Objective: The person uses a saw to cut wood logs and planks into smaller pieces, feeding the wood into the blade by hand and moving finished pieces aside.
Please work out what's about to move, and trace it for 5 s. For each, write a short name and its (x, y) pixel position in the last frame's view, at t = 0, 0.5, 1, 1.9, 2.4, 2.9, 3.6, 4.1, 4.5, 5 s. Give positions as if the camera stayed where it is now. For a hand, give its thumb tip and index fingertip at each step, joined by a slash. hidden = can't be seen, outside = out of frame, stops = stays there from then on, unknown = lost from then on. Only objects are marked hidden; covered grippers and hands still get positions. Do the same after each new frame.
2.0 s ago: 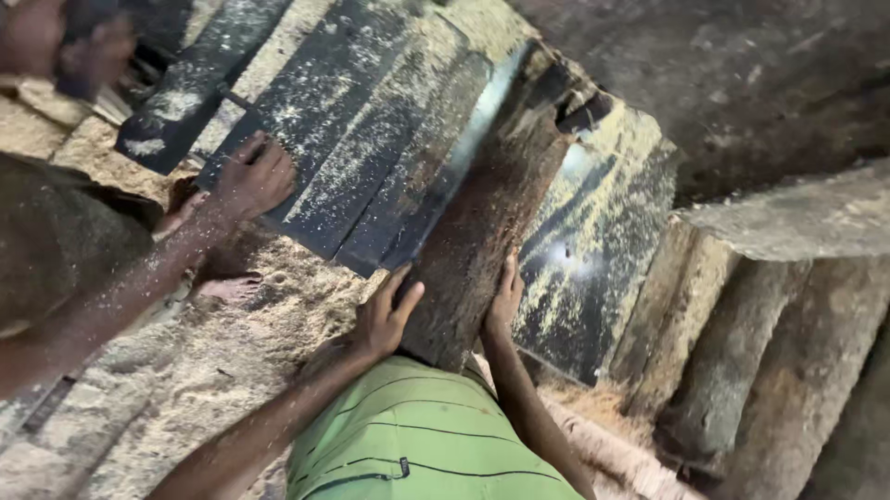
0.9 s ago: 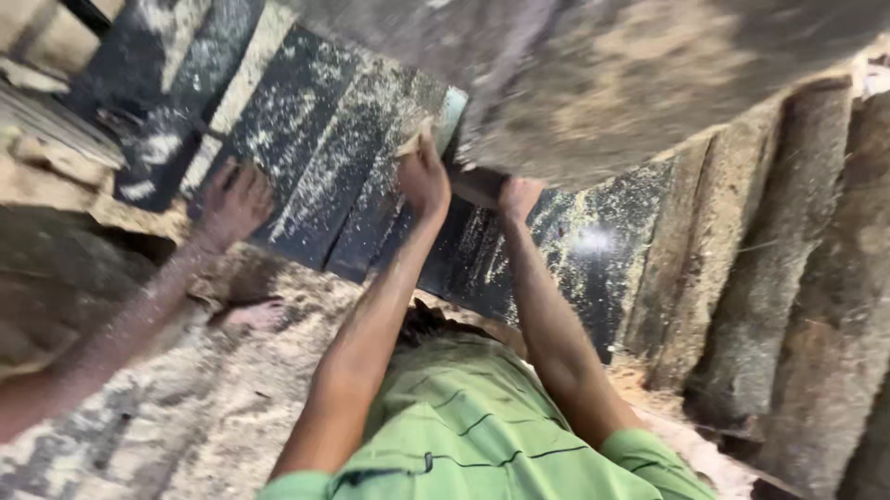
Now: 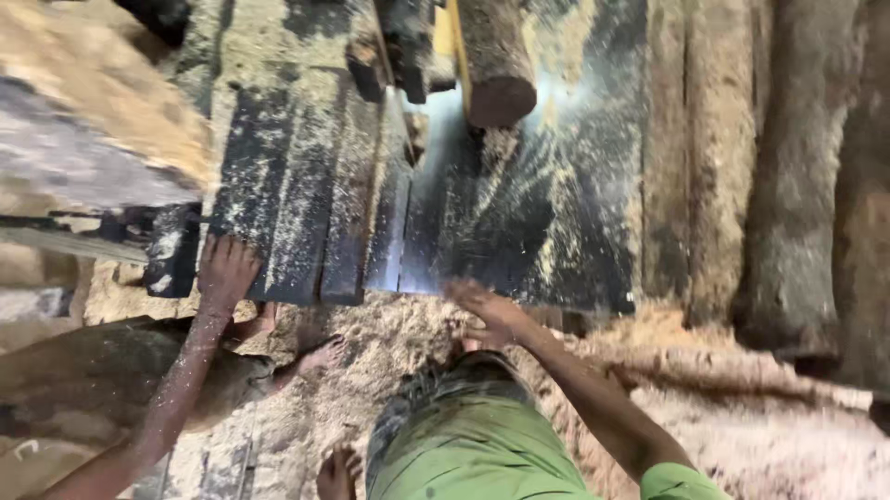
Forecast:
bark-covered log sawn into a pale plank: (494, 56) (482, 195) (419, 395) (375, 422) (371, 381) (380, 313) (369, 239) (376, 222) (387, 211) (412, 234)
left hand: (341, 425)/(348, 431) (402, 360)/(404, 364) outside outside outside (308, 456)/(329, 450) (322, 381)/(322, 346) (315, 326)/(332, 298) (317, 264)/(336, 248) (348, 174)/(364, 174)
right hand: (462, 314)/(462, 270) (449, 318)/(518, 267) outside (395, 421)/(420, 385) (385, 366)/(419, 335) (409, 272)/(419, 275) (400, 318)/(421, 292) (411, 252)/(430, 232) (431, 219)/(436, 210) (447, 193)/(449, 189)

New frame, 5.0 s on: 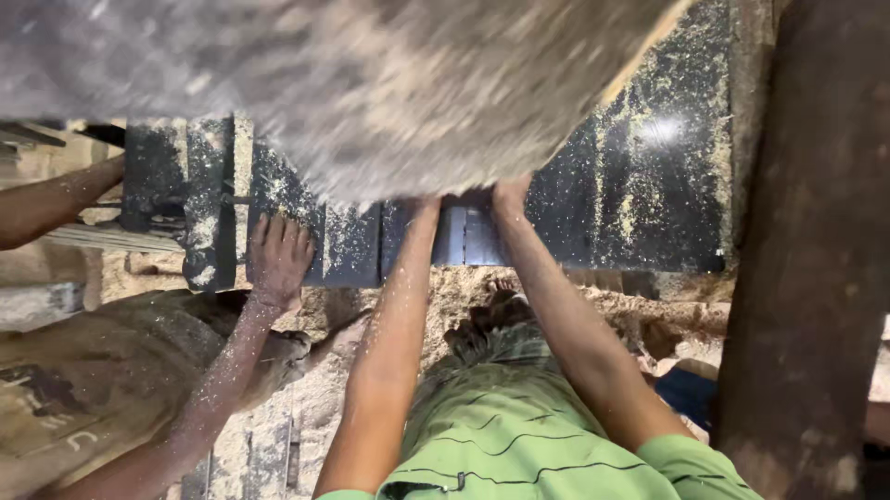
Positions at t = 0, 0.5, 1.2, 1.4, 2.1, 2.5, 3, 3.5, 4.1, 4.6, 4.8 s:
bark-covered log sawn into a pale plank: (470, 199) (481, 53) outside outside (508, 246) (453, 389) outside outside (400, 479) (404, 431) (405, 418)
left hand: (400, 131)/(415, 129) (407, 138)/(412, 131) (372, 355)/(372, 353) (366, 387)/(362, 384) (386, 456)/(382, 441) (412, 483)/(442, 472) outside outside outside outside outside
right hand: (503, 147)/(503, 141) (516, 40)/(508, 36) (592, 113)/(600, 98) (603, 154)/(619, 135) (510, 345)/(568, 300) outside/(498, 475) outside outside outside (424, 494)/(451, 458) (426, 480)/(453, 444)

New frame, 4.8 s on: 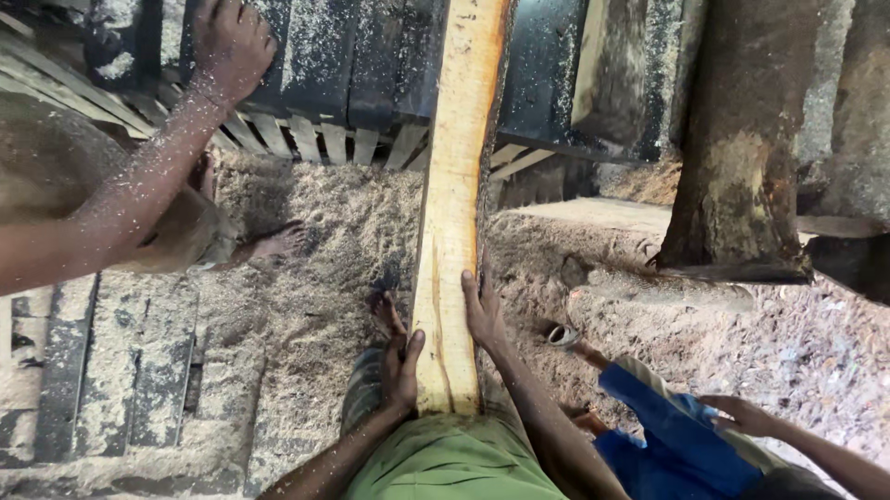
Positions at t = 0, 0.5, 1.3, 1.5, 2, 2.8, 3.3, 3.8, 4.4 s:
bark-covered log sawn into a pale plank: (456, 197) (464, 171) (477, 81) (481, 34) (484, 47) outside outside outside outside
left hand: (419, 337)/(419, 328) (428, 306)/(426, 304) (438, 227)/(430, 239) (442, 183)/(434, 193) (460, 88)/(442, 78) outside (447, 31)/(433, 22) (406, 215)/(398, 210) (385, 298)/(377, 293)
right hand: (468, 274)/(489, 247) (475, 241)/(496, 216) (490, 156)/(507, 136) (490, 128)/(508, 113) (496, 59)/(514, 50) outside outside outside (528, 147)/(575, 123)

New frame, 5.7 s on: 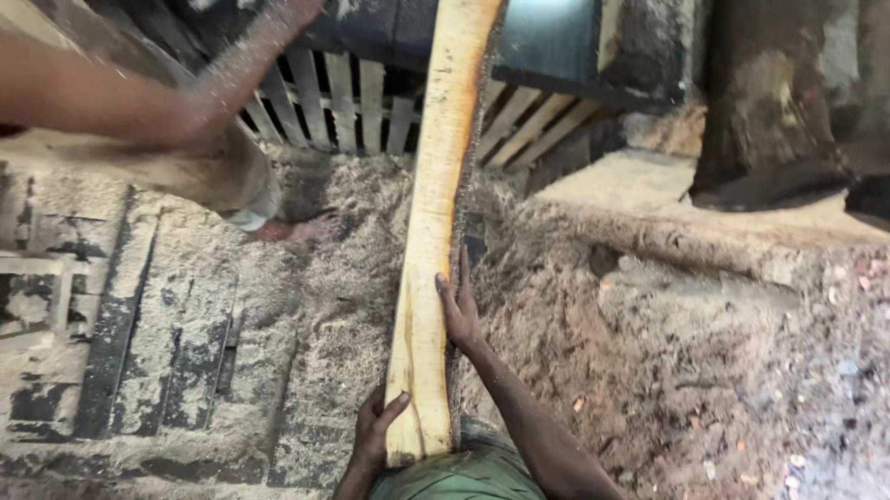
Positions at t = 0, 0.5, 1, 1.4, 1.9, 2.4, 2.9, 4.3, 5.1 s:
bark-covered log sawn into a pale plank: (438, 222) (432, 120) (440, 5) outside outside outside outside hidden hidden
narrow bark-covered wood slab: (633, 42) (633, 42) (633, 42) (633, 42) (633, 42) (633, 42) (633, 42) (518, 60) (454, 199)
left hand: (406, 395)/(407, 381) (394, 328)/(389, 314) (412, 202)/(408, 206) (421, 124)/(417, 138) (449, 15)/(412, 14) outside outside (478, 228)/(467, 218) (421, 373)/(406, 350)
right hand: (441, 276)/(465, 248) (436, 195)/(461, 168) (448, 55)/(468, 46) (461, 7)/(480, 10) outside outside outside (463, 167)/(529, 134) (413, 317)/(477, 269)

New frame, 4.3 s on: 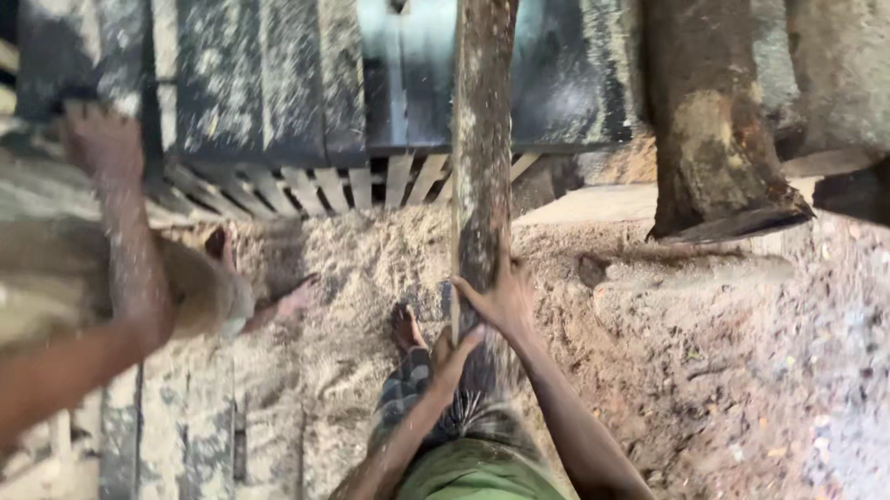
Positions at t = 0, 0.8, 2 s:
narrow bark-covered wood slab: (483, 194) (455, 294) (449, 105)
left hand: (479, 333)/(469, 320) (451, 478)/(435, 453) (456, 240)/(432, 228)
right hand: (455, 284)/(510, 239) (433, 431)/(485, 371) (440, 175)/(481, 138)

